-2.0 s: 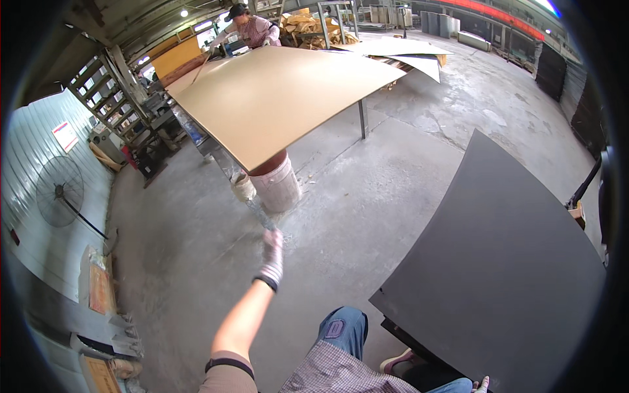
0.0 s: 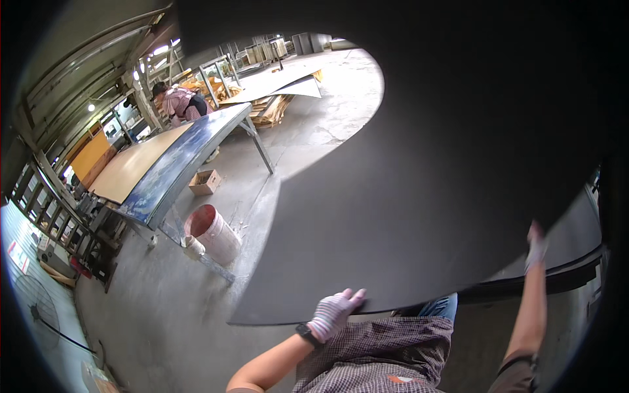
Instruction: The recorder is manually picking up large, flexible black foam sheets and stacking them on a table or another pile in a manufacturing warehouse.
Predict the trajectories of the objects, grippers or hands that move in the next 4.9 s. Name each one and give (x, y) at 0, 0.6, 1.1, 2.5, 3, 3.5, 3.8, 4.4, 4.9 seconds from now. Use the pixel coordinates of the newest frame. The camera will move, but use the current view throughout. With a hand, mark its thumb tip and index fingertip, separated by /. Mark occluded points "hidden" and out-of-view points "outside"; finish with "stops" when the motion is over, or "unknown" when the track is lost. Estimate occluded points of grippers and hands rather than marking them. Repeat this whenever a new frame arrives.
black foam sheet with tan backing: (432, 167) (423, 219) (442, 214) (441, 202) (441, 202) (441, 202) hidden hidden hidden
black foam sheet with tan backing: (133, 165) (133, 165) (133, 165) (198, 228) (205, 170) (390, 117) (458, 194) (433, 228) (450, 210)
left hand: (350, 305)/(364, 289) (356, 282)/(360, 280) (330, 293)/(335, 281) (262, 347)/(260, 348) (224, 266)/(224, 259) (393, 282)/(410, 242) (392, 320)/(410, 308) (368, 303)/(379, 297) (393, 274)/(400, 267)
right hand: (534, 225)/(530, 224) (497, 320)/(500, 315) (496, 301)/(501, 293) (491, 285)/(494, 284) (216, 234)/(194, 212) unknown

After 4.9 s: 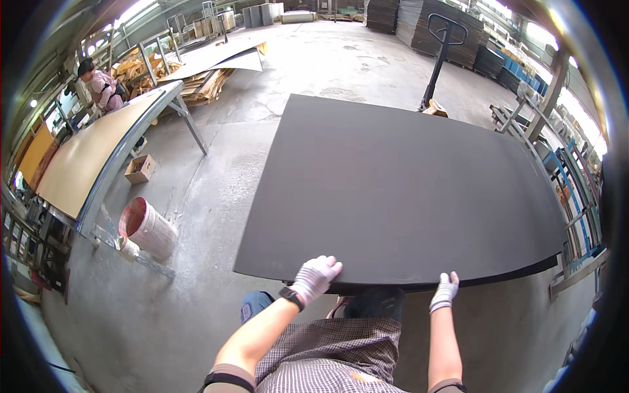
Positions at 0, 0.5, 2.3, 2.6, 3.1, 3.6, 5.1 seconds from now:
black foam sheet with tan backing: (398, 192) (416, 188) (416, 188) (416, 188) (416, 188) (416, 188) hidden
black foam sheet with tan backing: (93, 152) (93, 152) (167, 164) (176, 181) (103, 155) (333, 26) (390, 187)
left hand: (330, 275)/(338, 267) (245, 287)/(255, 288) (151, 209)/(151, 216) (165, 241)/(167, 242) (260, 230)/(263, 222) (317, 234)/(308, 226) (170, 253)/(159, 267)
right hand: (443, 274)/(453, 271) (428, 278)/(442, 270) (425, 320)/(425, 317) (405, 305)/(405, 303) (126, 201)/(104, 136) outside (441, 275)/(435, 282)

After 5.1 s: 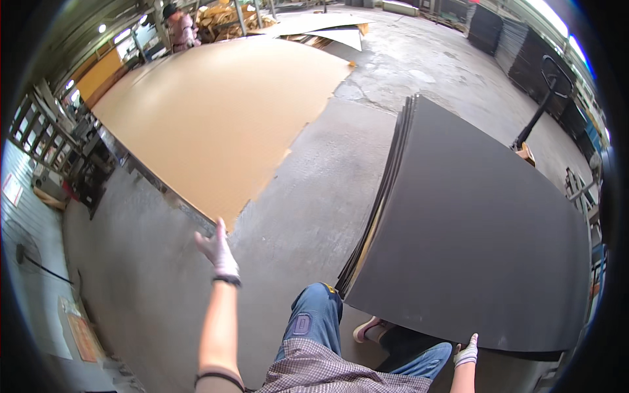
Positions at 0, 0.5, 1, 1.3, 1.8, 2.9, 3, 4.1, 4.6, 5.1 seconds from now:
black foam sheet with tan backing: (221, 113) (217, 161) (218, 163) (330, 43) (501, 197) (469, 254) (472, 255) (431, 210) stops
black foam sheet with tan backing: hidden (103, 92) (103, 92) (103, 92) (103, 92) (103, 92) (103, 92) (142, 144) (137, 213) (341, 341)
left hand: (226, 222)/(206, 231) (238, 291)/(235, 289) (176, 249)/(158, 226) (392, 348)/(422, 324) (394, 352)/(425, 340) (376, 319)/(385, 311) (385, 317)/(392, 310) (235, 229)/(230, 230) (193, 296)/(194, 288) (390, 368)/(434, 343)
right hand: (477, 331)/(468, 334) (492, 341)/(485, 346) (429, 260)/(451, 203) unknown

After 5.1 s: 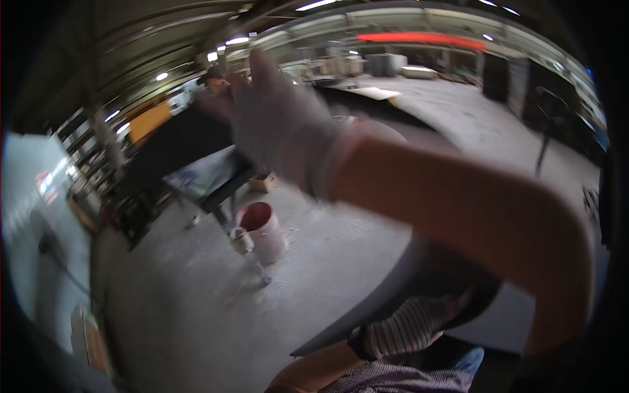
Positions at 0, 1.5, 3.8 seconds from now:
black foam sheet with tan backing: (413, 255) (491, 269) (561, 230)
black foam sheet with tan backing: (178, 146) (178, 146) (372, 164)
left hand: (439, 323)/(463, 288) (401, 333)/(420, 314) (357, 264)/(361, 251)
right hand: (270, 121)/(263, 109) (536, 348)/(538, 353) (293, 216)/(267, 180)

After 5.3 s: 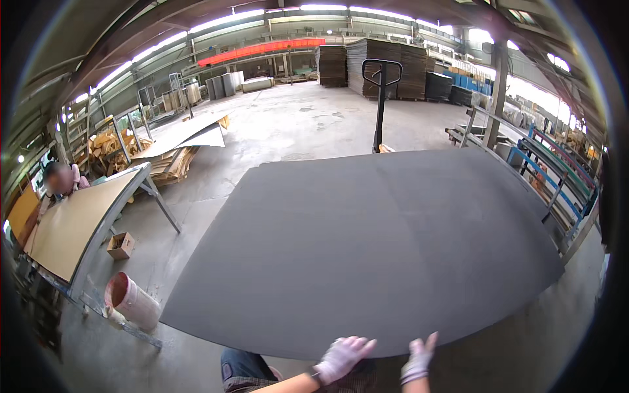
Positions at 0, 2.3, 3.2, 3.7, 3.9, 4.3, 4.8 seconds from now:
black foam sheet with tan backing: (369, 251) (445, 226) hidden hidden hidden hidden hidden
black foam sheet with tan backing: (77, 221) (130, 169) (346, 262) (326, 263) (324, 259) (349, 240) (336, 237)
left hand: (350, 353)/(363, 343) (247, 347)/(247, 321) (287, 375)/(292, 357) (191, 370)/(192, 355) (213, 349)/(217, 336) (298, 339)/(295, 324) (135, 338)/(150, 335)
right hand: (425, 340)/(438, 330) (49, 197)/(40, 180) (377, 363)/(381, 357) (442, 340)/(443, 331) (440, 325)/(451, 322) (413, 304)/(418, 316) (432, 329)/(430, 329)

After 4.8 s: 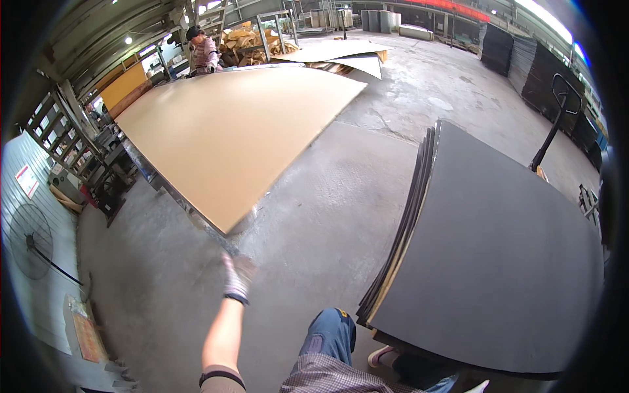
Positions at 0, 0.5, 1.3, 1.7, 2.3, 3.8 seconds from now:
black foam sheet with tan backing: (231, 128) (236, 187) (389, 124) (522, 158) (495, 282) (499, 260)
black foam sheet with tan backing: hidden (130, 124) (130, 124) (130, 124) (130, 124) (221, 129)
left hand: (224, 253)/(243, 252) (261, 317)/(254, 313) (395, 345)/(418, 313) (436, 358)/(479, 341) (396, 375)/(418, 357) (205, 239)/(224, 238)
right hand: (483, 381)/(480, 378) (498, 383)/(493, 379) (157, 261)/(140, 196) unknown

